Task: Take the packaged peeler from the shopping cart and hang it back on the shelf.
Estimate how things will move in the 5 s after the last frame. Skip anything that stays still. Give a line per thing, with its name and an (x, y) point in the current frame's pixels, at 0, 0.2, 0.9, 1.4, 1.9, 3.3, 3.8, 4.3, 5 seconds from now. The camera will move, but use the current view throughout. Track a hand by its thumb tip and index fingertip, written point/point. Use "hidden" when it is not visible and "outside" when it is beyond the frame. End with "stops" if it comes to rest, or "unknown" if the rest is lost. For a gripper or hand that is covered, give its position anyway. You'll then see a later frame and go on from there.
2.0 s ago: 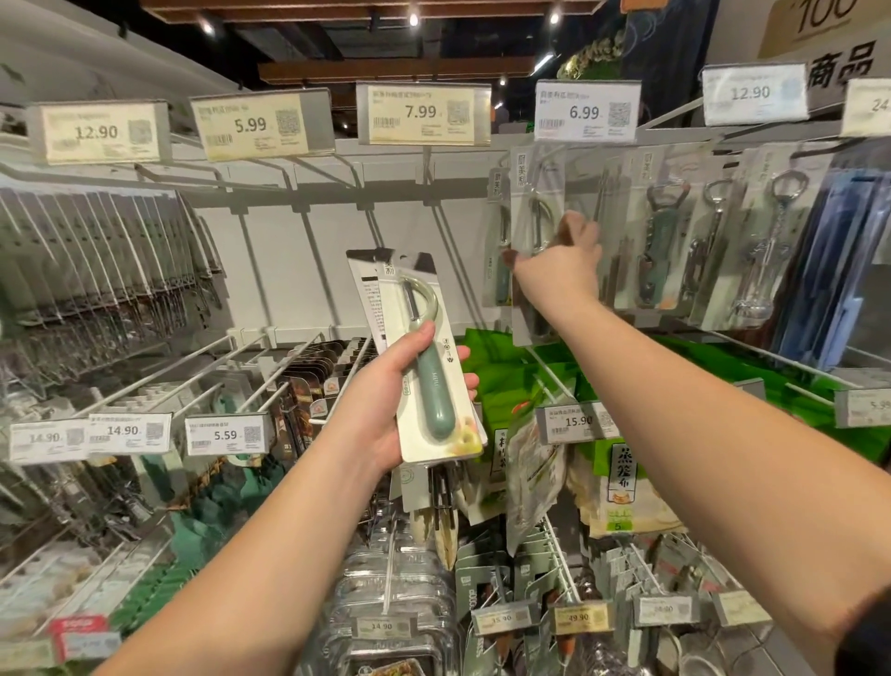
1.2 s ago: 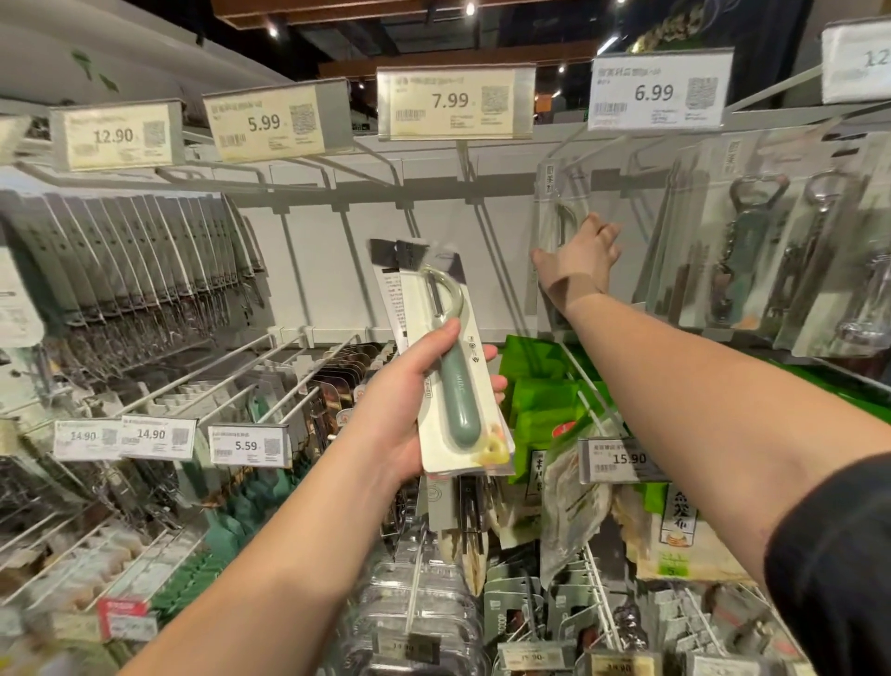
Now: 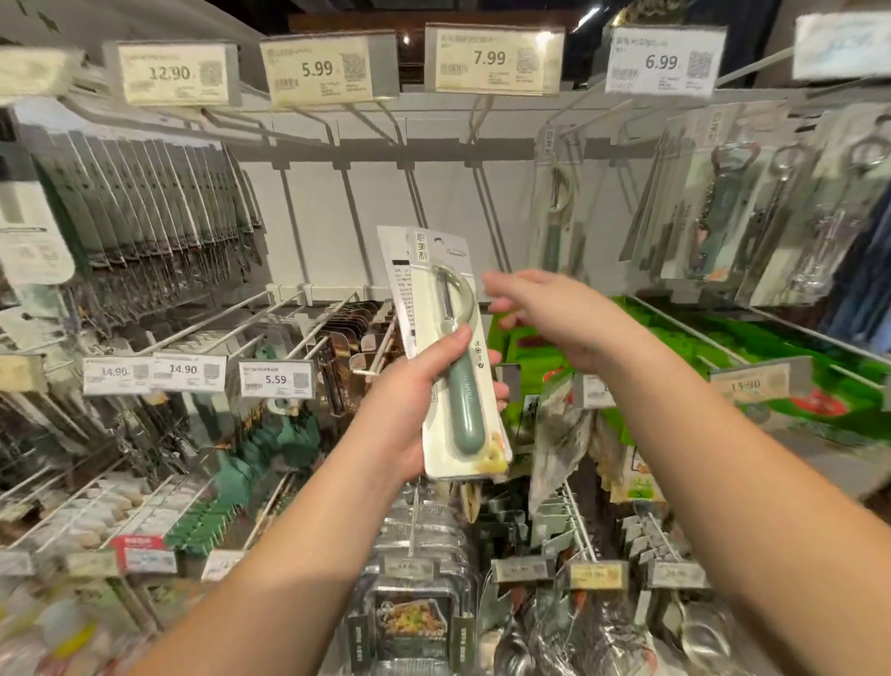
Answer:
packaged green peeler: (459, 365) (474, 423) (566, 436) (679, 322) (686, 236) (580, 198) (578, 199) (589, 176) (589, 176)
packaged green peeler: (406, 314) (438, 351) (500, 400) (482, 369) (482, 350) (480, 303) (475, 303) (468, 312) (578, 310)
left hand: (472, 333)/(494, 344) (506, 389)/(508, 379) (549, 403)/(535, 395) (504, 375)/(520, 380) (504, 354)/(522, 358) (500, 300)/(514, 304) (495, 302)/(508, 302) (487, 319)/(496, 319) (612, 388)/(538, 311)
right hand: (477, 275)/(478, 294) (469, 330)/(472, 365) (537, 363)/(544, 360) (615, 280)/(634, 285) (618, 200)/(653, 195) (551, 196)/(594, 173) (550, 197)/(586, 181) (546, 194)/(551, 198) (578, 275)/(565, 297)

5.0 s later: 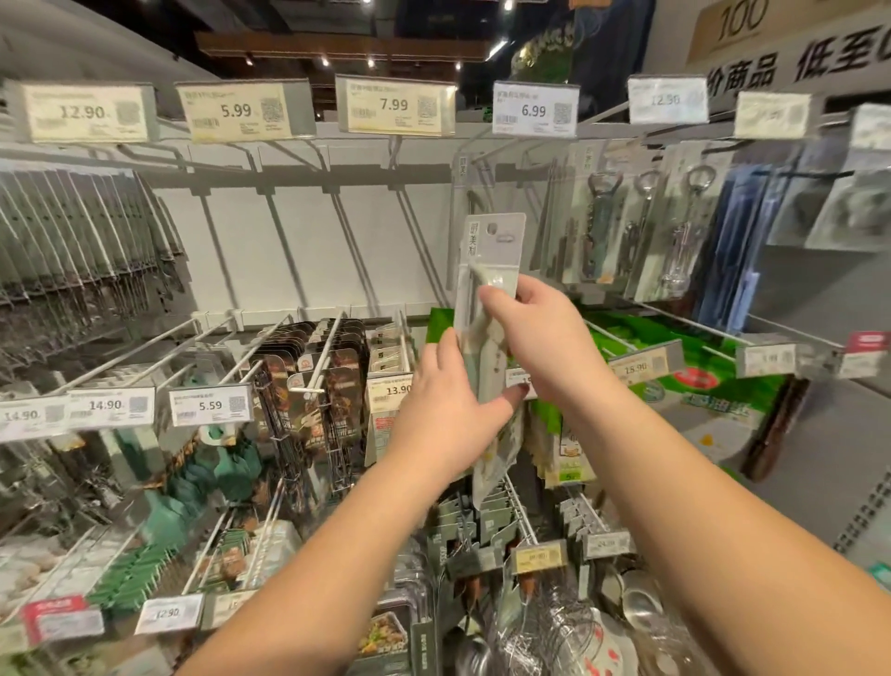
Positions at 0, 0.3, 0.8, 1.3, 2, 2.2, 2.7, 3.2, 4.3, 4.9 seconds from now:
packaged green peeler: (489, 314) (506, 323) (527, 255) (526, 243) (502, 234) (494, 228) (479, 225) (478, 225) hidden hidden
left hand: (521, 377)/(458, 318) (475, 345)/(486, 350) (499, 281)/(506, 287) (496, 266)/(505, 270) (481, 261)/(478, 263) (479, 268)/(475, 256) (466, 267)/(453, 245) (466, 270)/(449, 249) outside outside
right hand: (485, 284)/(476, 303) (509, 270)/(494, 285) (536, 216)/(549, 209) (539, 206)/(549, 198) (519, 211)/(521, 204) (505, 206)/(512, 203) (491, 210)/(497, 210) (503, 215)/(499, 192) outside outside

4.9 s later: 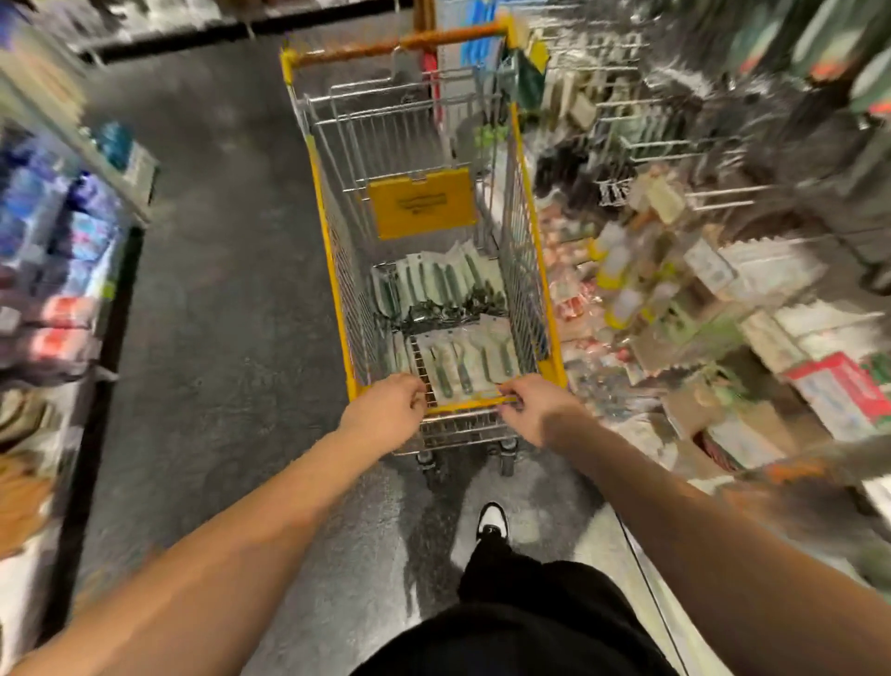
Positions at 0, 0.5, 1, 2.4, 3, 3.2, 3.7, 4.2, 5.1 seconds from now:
packaged green peeler: (462, 368) (462, 368) (462, 368) (436, 371) (444, 369) (451, 351) (491, 286) (555, 314) hidden
packaged green peeler: (439, 371) (439, 371) (439, 371) (407, 372) (415, 366) (424, 342) (446, 272) (495, 274) hidden
left hand: (418, 397)/(421, 393) (413, 348)/(413, 356) (405, 360)/(404, 363) (418, 366)/(404, 379) (431, 347)/(426, 362) (442, 327)/(437, 342) (469, 246)/(475, 258) (529, 254)/(536, 258) unknown
right hand: (500, 405)/(503, 396) (478, 362)/(481, 362) (459, 370)/(462, 376) (434, 374)/(445, 377) (428, 344)/(443, 363) (438, 329)/(447, 343) (465, 271)/(491, 267) (522, 299)/(562, 263) unknown

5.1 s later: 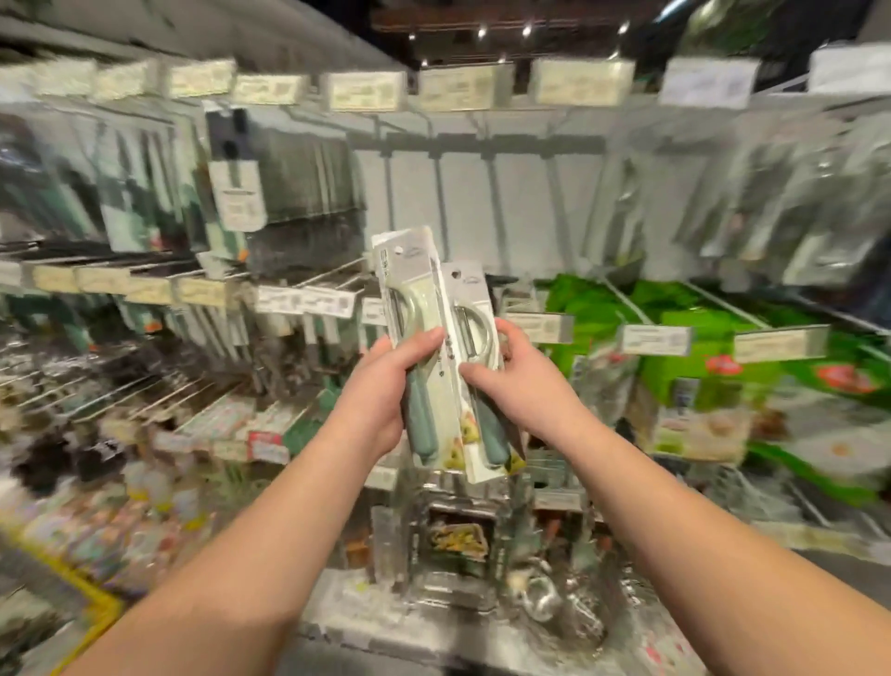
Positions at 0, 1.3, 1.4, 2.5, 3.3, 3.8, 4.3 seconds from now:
packaged green peeler: (480, 369) (688, 204) (684, 201) (636, 191) (639, 183) stops
packaged green peeler: (415, 351) (583, 257) (582, 256) (557, 245) (550, 254) (578, 272) (586, 275)
packaged green peeler: hidden (613, 251) (612, 251) (585, 240) (576, 248) hidden hidden
left hand: (445, 339)/(440, 332) (613, 232)/(592, 239) (611, 233)/(591, 238) (582, 226)/(570, 231) (573, 236)/(563, 239) (594, 250)/(588, 261) (584, 244)/(598, 252)
right hand: (458, 368)/(473, 323) (665, 201)/(695, 179) (665, 194)/(696, 173) (622, 198)/(651, 182) (613, 206)/(616, 202) (574, 277)/(591, 250) (582, 281)/(584, 242)

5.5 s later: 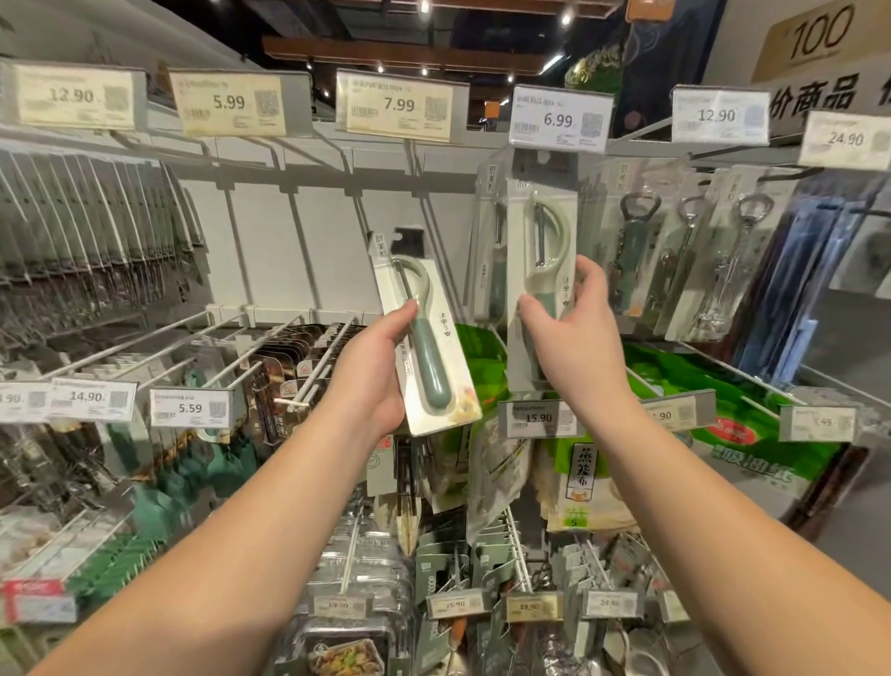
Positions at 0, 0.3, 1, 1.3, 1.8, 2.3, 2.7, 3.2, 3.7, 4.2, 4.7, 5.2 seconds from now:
packaged green peeler: (540, 272) (541, 265) (541, 267) (527, 256) (514, 248) (504, 248) (504, 245) hidden hidden hidden hidden hidden
packaged green peeler: (425, 334) (429, 329) (421, 326) (426, 324) (404, 321) (409, 315) (416, 309) (487, 283) (528, 279) (538, 270) (526, 259) (508, 249)
left hand: (425, 305)/(439, 314) (429, 303)/(444, 311) (421, 299)/(438, 303) (424, 299)/(440, 304) (404, 295)/(423, 299) (408, 291)/(426, 295) (414, 287)/(434, 290) (496, 283)/(505, 281) (506, 291)/(510, 296) (514, 279)/(519, 279) (506, 272)/(511, 271) (476, 278)/(485, 259)
right hand: (523, 294)/(570, 255) (525, 280)/(577, 242) (525, 281)/(573, 247) (516, 274)/(557, 246) (504, 264)/(539, 247) (497, 262)/(531, 248) (488, 262)/(536, 241) (465, 339)/(504, 288) (509, 333)/(563, 276) (519, 322)/(575, 266) (504, 307)/(555, 263) (495, 290)/(539, 255)

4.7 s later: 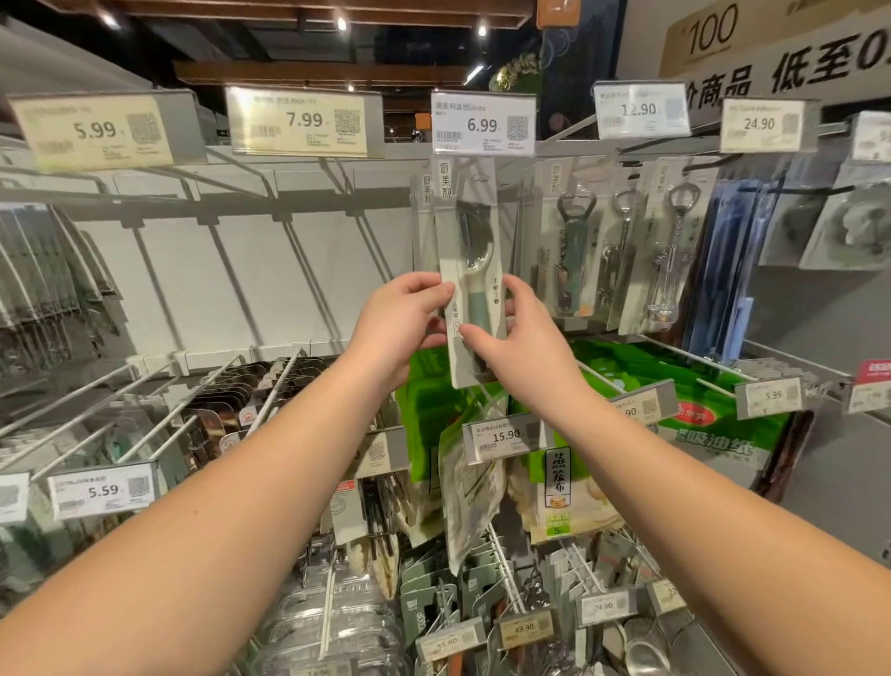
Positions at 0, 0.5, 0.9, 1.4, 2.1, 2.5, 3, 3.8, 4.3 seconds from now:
packaged green peeler: (471, 272) (452, 262) (449, 255) (447, 262) hidden hidden hidden hidden hidden
left hand: (451, 287)/(456, 286) (422, 296)/(429, 274) (423, 305)/(425, 278) (347, 322)/(351, 306) unknown
right hand: (454, 325)/(501, 271) (444, 306)/(485, 264) (443, 307)/(478, 262) (451, 304)/(472, 276) outside unknown

